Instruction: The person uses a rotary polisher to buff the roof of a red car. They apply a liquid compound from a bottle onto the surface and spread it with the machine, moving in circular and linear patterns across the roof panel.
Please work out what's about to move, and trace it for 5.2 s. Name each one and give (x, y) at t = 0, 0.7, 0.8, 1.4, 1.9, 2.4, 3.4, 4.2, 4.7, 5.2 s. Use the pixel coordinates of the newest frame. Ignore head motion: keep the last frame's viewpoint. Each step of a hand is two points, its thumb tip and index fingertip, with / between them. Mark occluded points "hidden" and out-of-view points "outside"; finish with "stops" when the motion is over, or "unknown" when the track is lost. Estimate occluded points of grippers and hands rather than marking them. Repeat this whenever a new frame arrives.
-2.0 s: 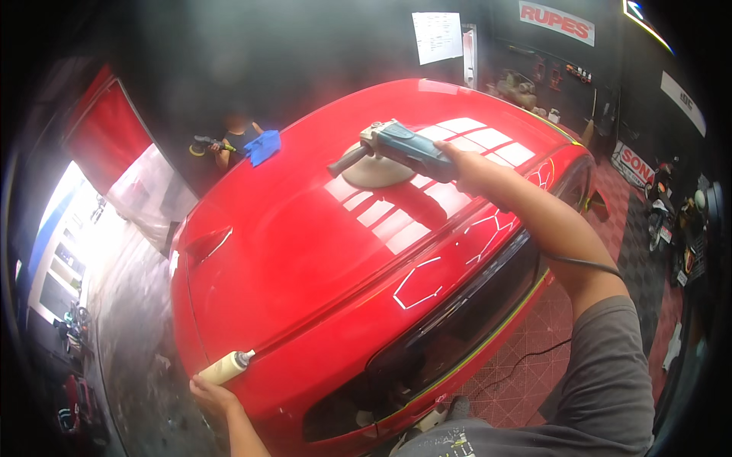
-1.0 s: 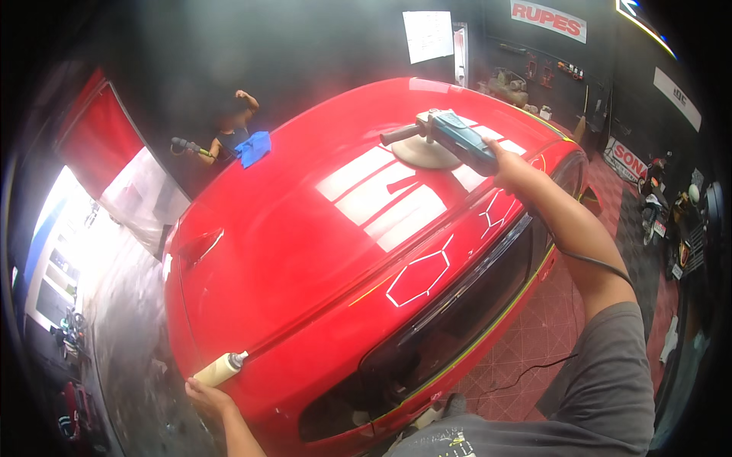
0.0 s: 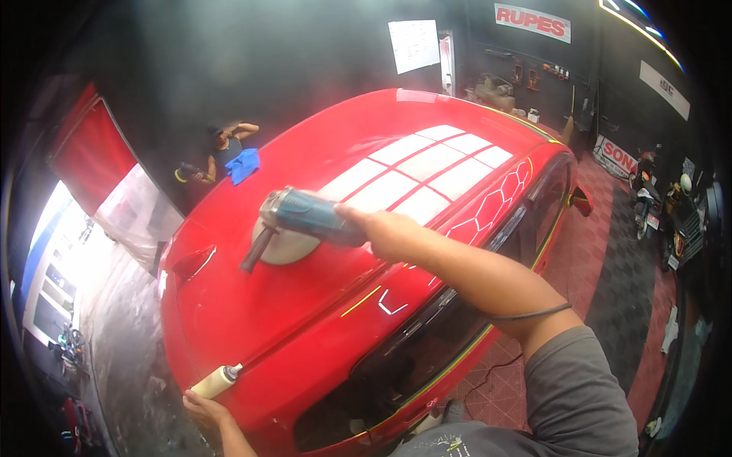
teal rotary polisher: (302, 221) (408, 145) (401, 156) (335, 203) (397, 155) (334, 214) (427, 168) (339, 233) (434, 152) (346, 214)
right hand: (382, 239)/(345, 205) (460, 180)/(444, 139) (462, 190)/(441, 149) (420, 224)/(383, 187) (457, 188)/(434, 147) (418, 234)/(381, 201) (491, 209)/(471, 165) (435, 253)/(398, 218) (485, 189)/(471, 149) (434, 236)/(399, 201)

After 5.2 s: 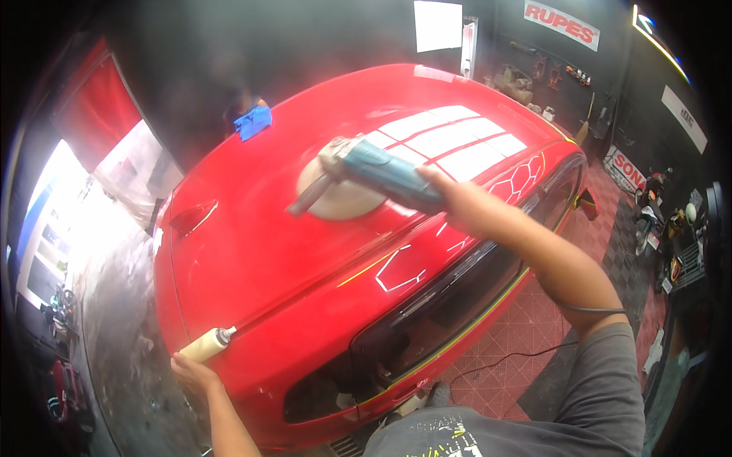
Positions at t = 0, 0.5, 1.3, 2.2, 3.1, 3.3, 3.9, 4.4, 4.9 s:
teal rotary polisher: (365, 175) (308, 182) (356, 149) (370, 138) (422, 112) (395, 108) (306, 135) (262, 159) (329, 118)
right hand: (453, 209)/(421, 168) (393, 207)/(357, 168) (439, 180)/(409, 141) (441, 168)/(415, 128) (468, 142)/(457, 103) (447, 137)/(430, 100) (369, 147)/(341, 115) (328, 164)/(295, 136) (380, 132)/(358, 101)

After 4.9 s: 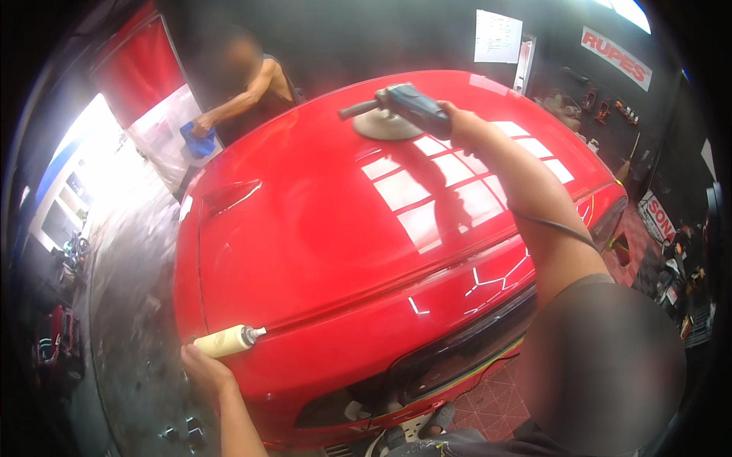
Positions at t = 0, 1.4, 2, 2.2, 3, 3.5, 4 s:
teal rotary polisher: (404, 113) (323, 164) (495, 137) (516, 141) (433, 181) (508, 155) (373, 213)
right hand: (458, 140)/(438, 101) (415, 179)/(375, 140) (550, 187)/(539, 137) (562, 195)/(556, 145) (519, 229)/(496, 180) (562, 214)/(553, 165) (456, 261)/(434, 204)

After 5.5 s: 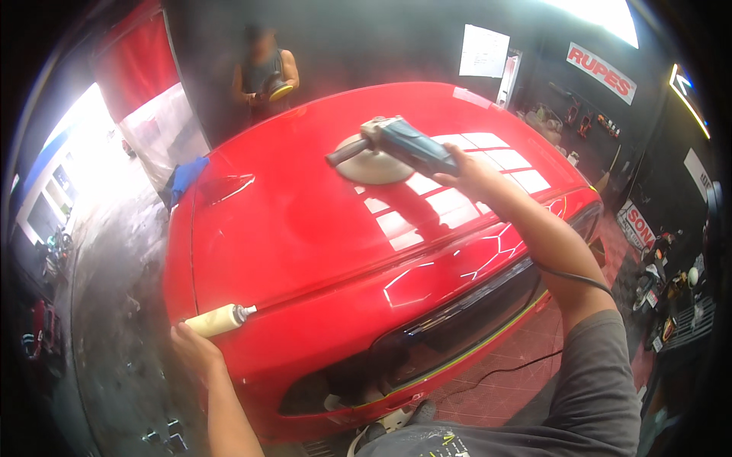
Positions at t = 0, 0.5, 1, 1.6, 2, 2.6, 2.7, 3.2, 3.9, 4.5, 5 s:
teal rotary polisher: (396, 149) (334, 144) (441, 122) (356, 148) (384, 140) (491, 148) (471, 147) (370, 183) (495, 165) (398, 204) (495, 184)
right hand: (439, 180)/(447, 143) (365, 174)/(374, 139) (461, 146)/(476, 125) (425, 173)/(402, 137) (450, 171)/(430, 135) (533, 192)/(528, 154) (523, 193)/(512, 154) (450, 216)/(425, 175) (542, 215)/(539, 174) (487, 242)/(470, 197) (546, 240)/(543, 193)

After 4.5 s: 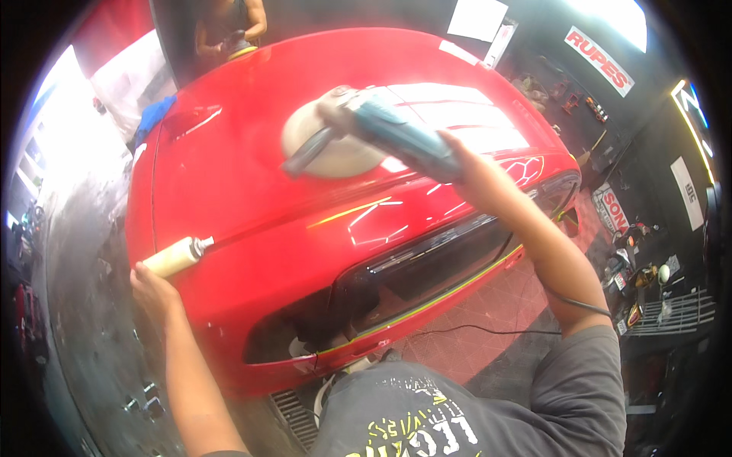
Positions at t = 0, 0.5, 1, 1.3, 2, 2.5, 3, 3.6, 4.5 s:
teal rotary polisher: (368, 133) (473, 126) (337, 157) (410, 135) (347, 132) (402, 105) (410, 122) (309, 161) (358, 174)
right hand: (461, 181)/(445, 132) (522, 189)/(523, 143) (445, 208)/(426, 153) (489, 193)/(481, 142) (441, 178)/(422, 128) (472, 155)/(460, 109) (465, 179)/(465, 131) (348, 246)/(355, 177) (371, 269)/(395, 195)

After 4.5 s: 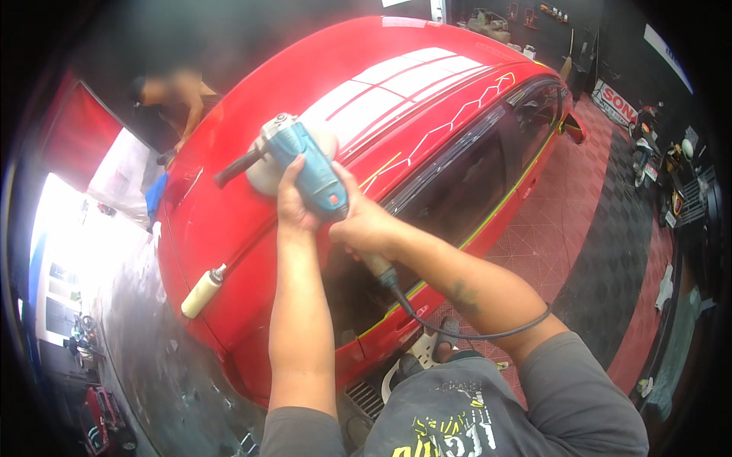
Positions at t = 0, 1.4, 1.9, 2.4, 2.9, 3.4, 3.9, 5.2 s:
teal rotary polisher: (301, 166) (361, 120) (426, 84) (411, 95) (350, 131) (268, 177) (390, 93) (405, 86)
left hand: (299, 158)/(312, 146) (351, 122)/(372, 128) (416, 79)/(428, 90) (403, 94)/(416, 100) (337, 134)/(360, 136) (256, 178)/(284, 166) (405, 84)/(406, 83) (394, 197)/(390, 197)
right hand: (335, 235)/(340, 168) (367, 200)/(390, 141) (430, 140)/(451, 104) (418, 162)/(434, 117) (364, 213)/(381, 150) (323, 227)/(306, 169) (451, 138)/(457, 98) (468, 115)/(464, 75)

